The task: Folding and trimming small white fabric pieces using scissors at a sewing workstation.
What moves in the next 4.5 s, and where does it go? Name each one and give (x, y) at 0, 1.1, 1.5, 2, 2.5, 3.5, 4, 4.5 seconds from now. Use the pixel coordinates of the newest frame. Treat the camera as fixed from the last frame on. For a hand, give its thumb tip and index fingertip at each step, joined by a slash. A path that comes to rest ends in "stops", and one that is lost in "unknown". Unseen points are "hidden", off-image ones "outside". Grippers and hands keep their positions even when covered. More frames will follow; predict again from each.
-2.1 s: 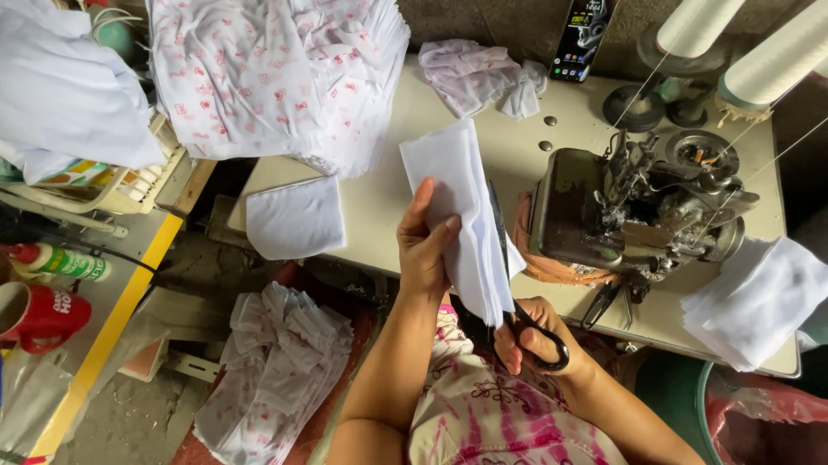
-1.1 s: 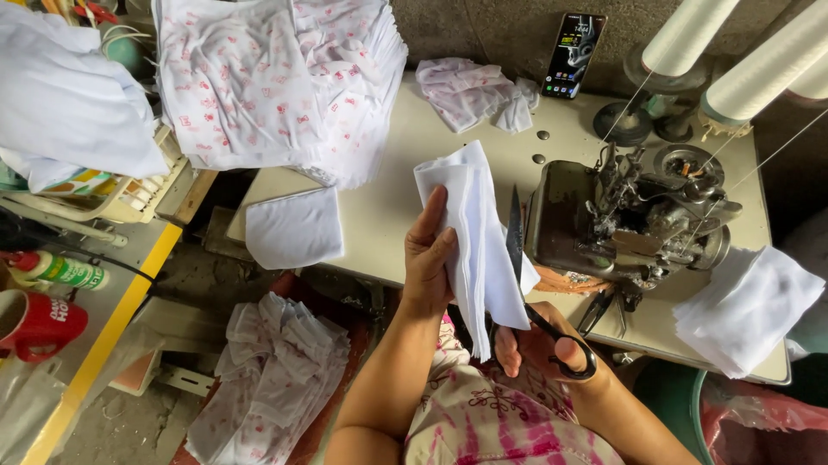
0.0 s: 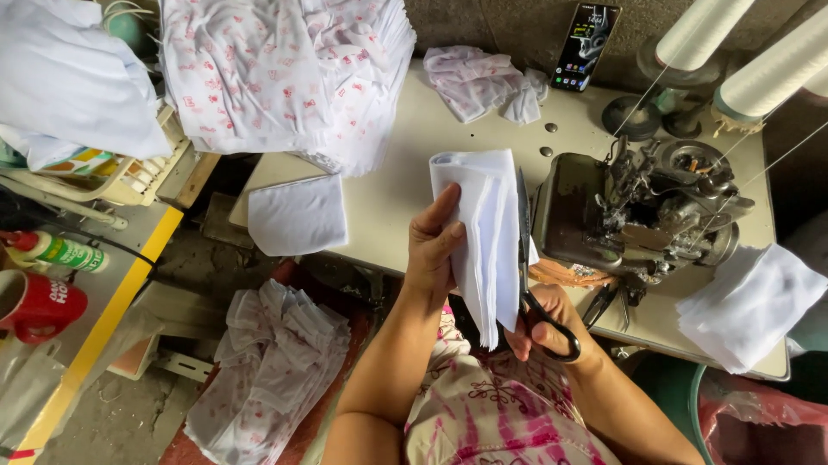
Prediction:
black tailor scissors: (525, 274) (446, 171) (466, 183) stops
long folded white fabric: (484, 235) (438, 237) (451, 238) (462, 250) (460, 258) (452, 208) (438, 206) (441, 225)
left hand: (464, 227)/(452, 190) (437, 247)/(432, 228) (448, 247)/(445, 232) (464, 263)/(464, 251) (464, 267)/(465, 259) (446, 204)/(456, 175) (403, 175)/(409, 178) (431, 210)/(425, 192)
right hand: (541, 343)/(520, 341) (469, 212)/(472, 204) (457, 246)/(474, 237) (467, 281)/(486, 214) (480, 263)/(498, 245) (455, 255)/(463, 224) (467, 256)/(460, 248) (482, 266)/(477, 240)

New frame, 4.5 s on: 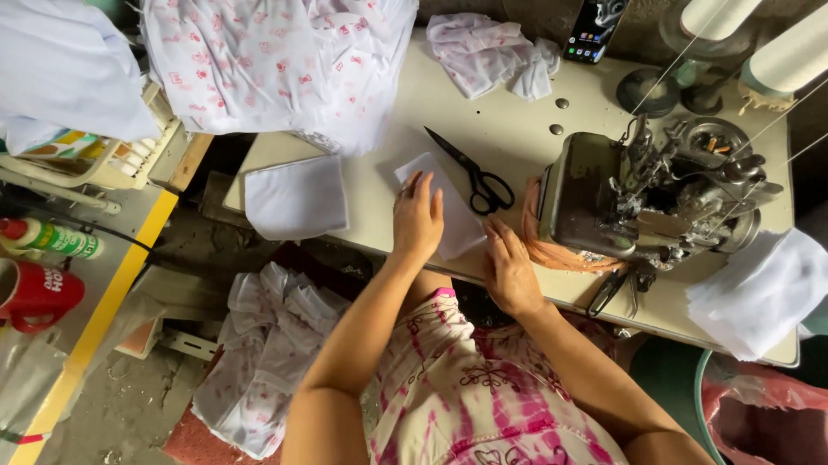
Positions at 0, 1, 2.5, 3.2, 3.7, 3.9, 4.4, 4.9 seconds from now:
black tailor scissors: (474, 172) (474, 172) (474, 172) (478, 255) (547, 390) (553, 416) (543, 463) (524, 443)
long folded white fabric: (446, 209) (437, 201) (424, 195) (409, 197) (405, 172) (406, 173) (399, 175) (404, 184)
left hand: (436, 194)/(429, 174) (451, 231)/(450, 238) (419, 184)/(385, 167) (391, 182)/(353, 157) (402, 193)/(360, 132) (402, 195)/(359, 130) (397, 202)/(348, 135) (406, 219)/(354, 140)
right hand: (489, 253)/(485, 226) (473, 237)/(472, 222) (420, 219)/(428, 180) (482, 253)/(484, 278) (587, 377)/(530, 379) (584, 368)/(544, 373) (580, 374)/(505, 354) (581, 370)/(514, 378)

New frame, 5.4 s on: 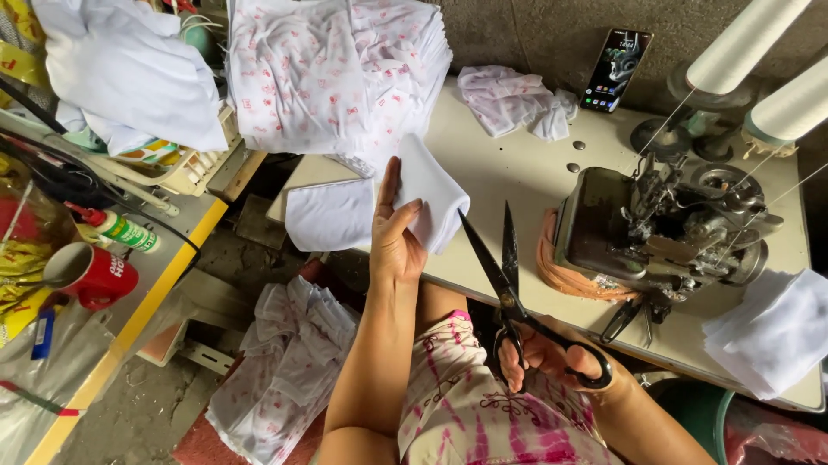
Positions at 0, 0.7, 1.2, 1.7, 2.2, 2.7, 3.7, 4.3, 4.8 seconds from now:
black tailor scissors: (511, 305) (515, 300) (527, 296) (523, 305) (523, 304) (525, 307) (536, 331) (567, 347) (574, 358)
long folded white fabric: (431, 194) (437, 193) (454, 205) (459, 201) (465, 205) (470, 217) (478, 232) (502, 230) (505, 245)
left hand: (420, 203)/(395, 162) (439, 223)/(398, 157) (459, 243)/(418, 169) (465, 250)/(422, 172) (469, 255)/(429, 179) (447, 244)/(436, 189) (438, 238)/(436, 204) (501, 256)/(472, 180) (503, 268)/(481, 194)
right hand: (577, 353)/(519, 369) (592, 338)/(521, 365) (612, 337)/(531, 358) (585, 354)/(527, 360) (568, 349)/(540, 367) (552, 337)/(535, 356) (551, 367)/(524, 359) (539, 359)/(517, 356) (569, 353)/(532, 361)

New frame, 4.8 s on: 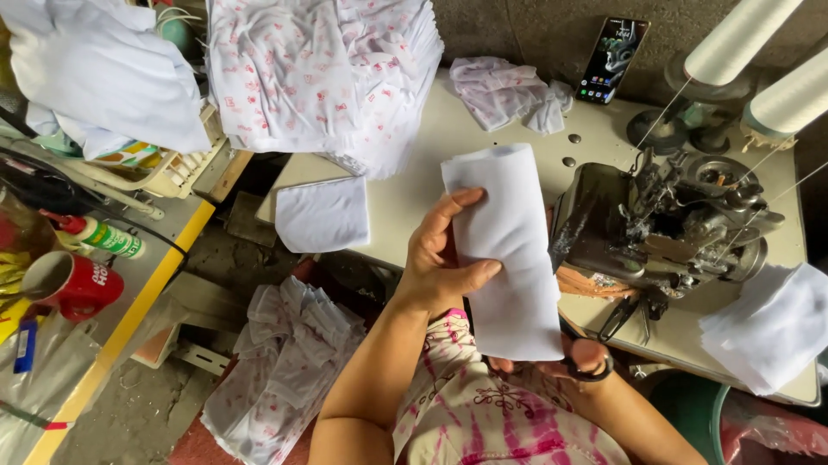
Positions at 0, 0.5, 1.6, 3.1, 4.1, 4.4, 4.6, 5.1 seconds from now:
black tailor scissors: (576, 362) (583, 325) (572, 287) (512, 209) stops
long folded white fabric: (505, 248) (526, 264) (538, 274) (814, 361) outside (724, 336) stops
square folded white fabric: (322, 214) (322, 214) (322, 214) (322, 214) (322, 214) (322, 214) (348, 223) (389, 235)
left hand: (502, 272)/(479, 194) (517, 286)/(503, 211) (529, 277)/(526, 223) (624, 339)/(625, 279) (497, 286)/(493, 260) (391, 253)/(380, 217) (381, 246)/(379, 227) (433, 233)/(434, 215)
right hand: (570, 356)/(532, 363) (593, 354)/(552, 367) (609, 353)/(543, 322) (694, 364)/(688, 338) (818, 358)/outside unknown

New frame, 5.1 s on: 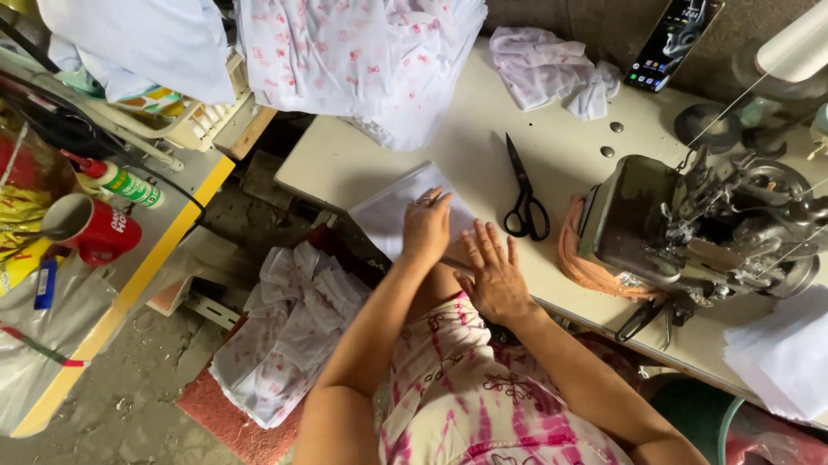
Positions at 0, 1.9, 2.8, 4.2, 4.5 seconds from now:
square folded white fabric: (408, 213) (445, 198) (445, 196) (444, 201) (441, 202)
left hand: (453, 215)/(456, 196) (493, 213)/(470, 183) (413, 216)/(409, 219) (424, 201)/(417, 178) (460, 185)/(445, 172)
right hand: (454, 278)/(459, 234) outside/(795, 460) (484, 206)/(491, 208) (477, 197)/(476, 180) (453, 205)/(457, 174)

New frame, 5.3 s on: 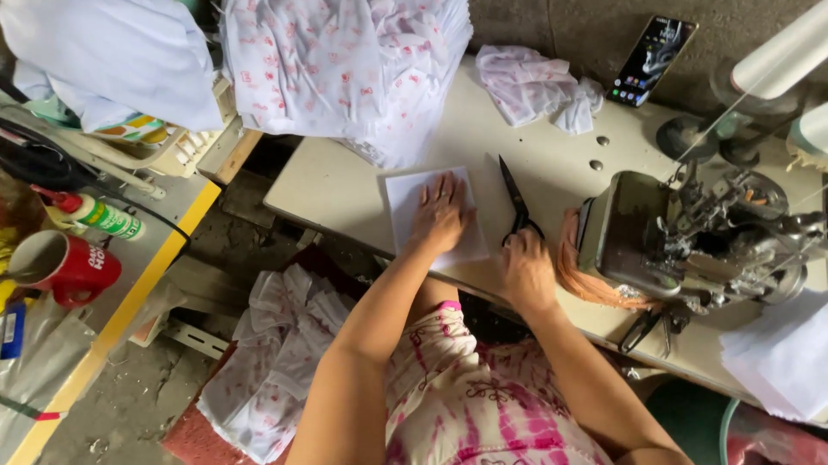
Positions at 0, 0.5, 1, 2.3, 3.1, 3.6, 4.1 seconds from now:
black tailor scissors: (520, 212) (529, 241) (521, 330) (493, 281) (505, 271) (508, 255) (527, 204)
square folded white fabric: (433, 217) (434, 215) (434, 213) (438, 213) (457, 244) (462, 252) (455, 242)
left hand: (475, 213)/(462, 181) (469, 268)/(467, 252) (463, 249)/(461, 249) (463, 249)/(461, 213) (477, 292)/(476, 251) (477, 298)/(482, 263) (427, 262)/(448, 248)
right hand: (503, 252)/(513, 238) (520, 276)/(543, 261) (551, 340)/(520, 368) (514, 288)/(497, 315) (534, 272)/(494, 300) (527, 252)/(507, 280) (516, 232)/(538, 223)

